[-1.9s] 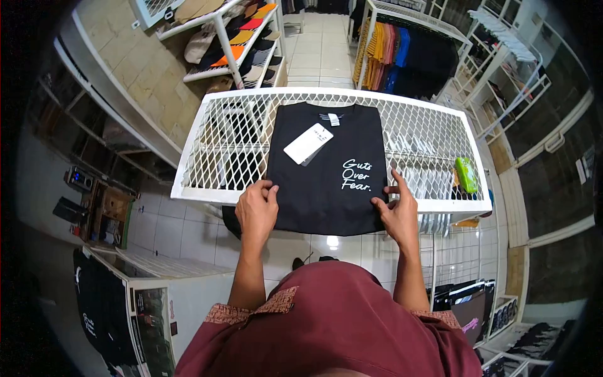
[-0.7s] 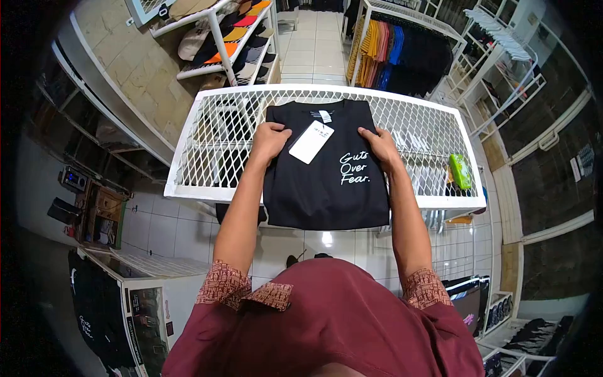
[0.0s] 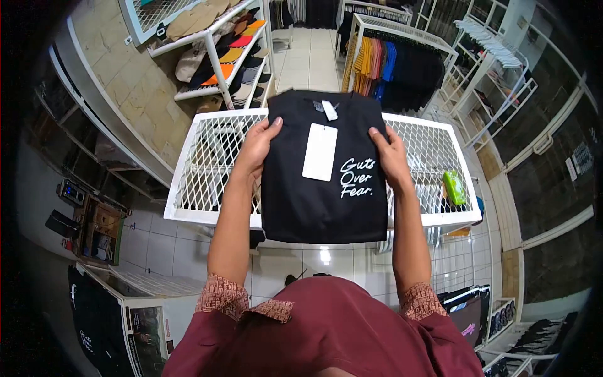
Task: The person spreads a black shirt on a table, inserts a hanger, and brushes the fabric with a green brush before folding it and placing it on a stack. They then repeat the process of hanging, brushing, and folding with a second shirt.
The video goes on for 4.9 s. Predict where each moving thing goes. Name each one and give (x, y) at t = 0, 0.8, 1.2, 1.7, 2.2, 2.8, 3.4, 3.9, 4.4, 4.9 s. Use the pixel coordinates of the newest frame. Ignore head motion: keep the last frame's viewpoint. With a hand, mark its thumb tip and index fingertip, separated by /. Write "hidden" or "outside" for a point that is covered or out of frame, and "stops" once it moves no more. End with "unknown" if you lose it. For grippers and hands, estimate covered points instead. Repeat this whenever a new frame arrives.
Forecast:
black T-shirt with white lettering: (324, 170) (322, 166) (321, 147) (325, 124) (325, 178) (330, 177) (337, 192) (315, 172) (311, 174) (312, 148)
left hand: (281, 118)/(290, 122) (277, 219)/(267, 176) (278, 144)/(262, 130) (268, 102)/(260, 105) (275, 196)/(271, 191) (314, 191)/(302, 168) (348, 109)/(342, 106) (311, 113)/(314, 113) (289, 110)/(278, 112) (255, 82)/(250, 86)
right hand: (371, 129)/(365, 125) (361, 217)/(370, 173) (361, 138)/(382, 129) (389, 106)/(391, 109) (369, 191)/(372, 185) (368, 227)/(377, 221) (365, 228)/(374, 222) (343, 106)/(339, 105) (333, 100)/(330, 103) (371, 74)/(379, 79)

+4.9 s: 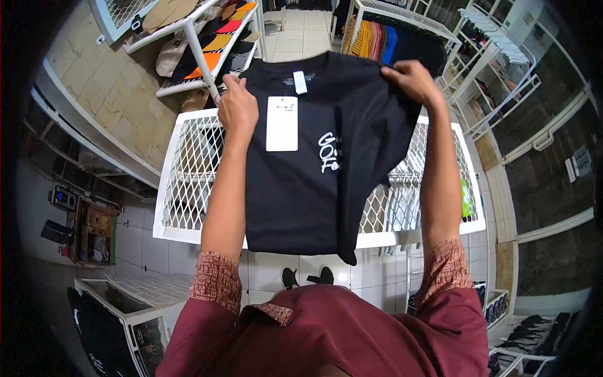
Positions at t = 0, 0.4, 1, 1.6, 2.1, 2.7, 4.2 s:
black T-shirt with white lettering: (311, 156) (314, 180) (313, 183) (319, 182) (325, 191) (322, 194) (333, 190)
left hand: (242, 79)/(237, 82) (258, 141)/(241, 144) (259, 199)/(252, 204) (258, 200)/(252, 205) (259, 229)/(247, 226) (247, 239)/(242, 243) (296, 278)/(291, 267)
right hand: (381, 70)/(389, 74) (396, 104)/(404, 105) (398, 140)/(407, 140) (442, 108)/(444, 108) (379, 213)/(383, 217) (384, 192)/(368, 189) (317, 85)/(322, 96)

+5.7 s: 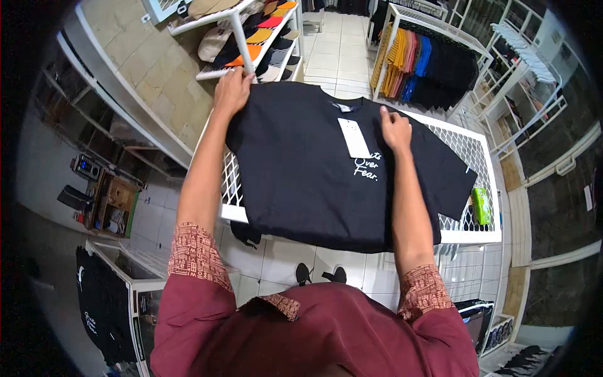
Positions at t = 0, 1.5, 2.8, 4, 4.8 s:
black T-shirt with white lettering: (330, 170) (329, 187) (343, 140) (346, 169) (346, 162)
left hand: (251, 74)/(244, 75) (230, 222)/(227, 220) (242, 43)/(233, 37) (225, 186)/(225, 175) (394, 246)/(393, 238)
right hand: (382, 109)/(389, 115) (431, 223)/(443, 216) (470, 71)/(479, 62) (464, 206)/(474, 192) (399, 254)/(405, 246)

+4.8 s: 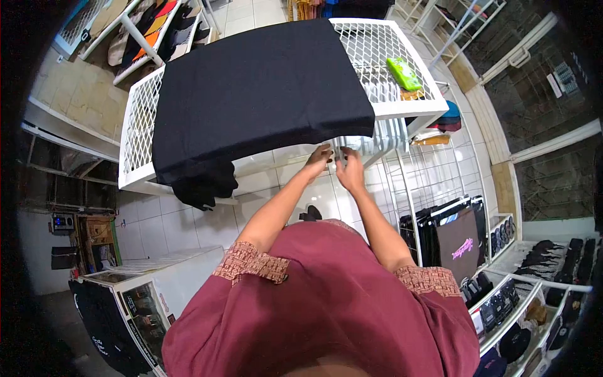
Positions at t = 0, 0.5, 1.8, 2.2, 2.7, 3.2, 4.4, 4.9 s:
white hanger with red label: (339, 154) (338, 146) (274, 182) (265, 184) (262, 142) (328, 128) hidden hidden
left hand: (333, 153)/(331, 147) (321, 154)/(327, 147) (222, 176)/(212, 166) (199, 165)/(196, 158) (191, 164)/(190, 158) (200, 169)/(198, 165) (195, 126)/(188, 121) (208, 123)/(192, 124)
right hand: (339, 158)/(343, 148) (335, 146)/(338, 143) (297, 185)/(287, 170) (291, 187)/(283, 176) (283, 147)/(289, 139) (274, 111)/(274, 97) (363, 143)/(360, 133) (271, 107)/(288, 99)

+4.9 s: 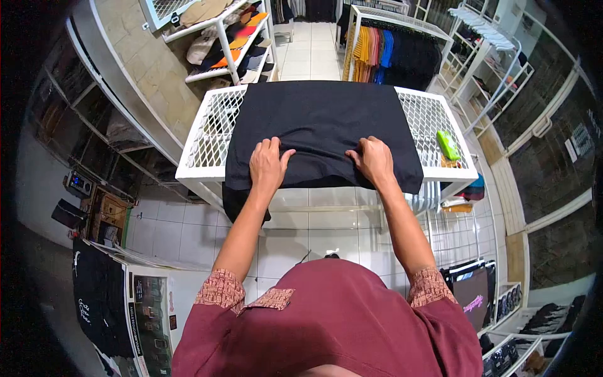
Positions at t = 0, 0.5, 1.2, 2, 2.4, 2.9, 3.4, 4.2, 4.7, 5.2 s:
black T-shirt with white lettering: (322, 130) (323, 130) (322, 127) (319, 137) (321, 132) (321, 134) (318, 133) (313, 136) (312, 135) (307, 132)
left hand: (293, 151)/(278, 147) (293, 154)/(273, 127) (262, 171)/(262, 170) (296, 168)/(287, 171) (302, 160)/(286, 139) (301, 165)/(281, 128) (273, 178)/(275, 170) (288, 154)/(279, 146) (292, 159)/(270, 129) (293, 161)/(269, 130)
right hand: (348, 153)/(362, 150) (346, 157)/(370, 128) (376, 176)/(375, 169) (358, 156)/(366, 156) (345, 156)/(365, 141) (348, 159)/(363, 122) (367, 181)/(365, 168) (358, 145)/(366, 142) (359, 142)/(373, 125) (310, 81)/(316, 79)

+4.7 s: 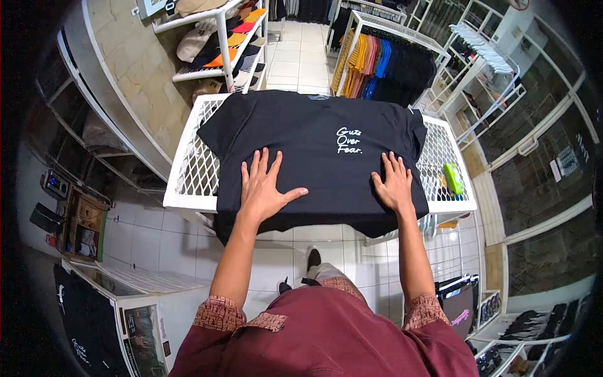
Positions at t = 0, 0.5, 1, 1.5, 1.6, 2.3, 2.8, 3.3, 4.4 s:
black T-shirt with white lettering: (320, 160) (314, 153) (314, 144) (318, 135) (314, 136) (278, 158) (267, 197) (284, 222) (366, 227)
white hanger with red label: hidden hidden (324, 76) (317, 41) (316, 39) (268, 45) (257, 63) (264, 110) (371, 154)
left hand: (304, 193)/(277, 153) (305, 195)/(277, 156) (304, 194)/(278, 156) (301, 56)/(287, 38) (296, 58)/(284, 53) (253, 67)/(237, 68) (239, 96)/(222, 100) (247, 151)/(239, 133) (355, 189)/(359, 163)
right hand: (372, 173)/(385, 155) (318, 96)/(324, 93) (327, 41)/(327, 44) outside outside (263, 74)/(269, 70) (280, 122)/(304, 87) (302, 172)/(292, 172) (372, 183)/(365, 181)

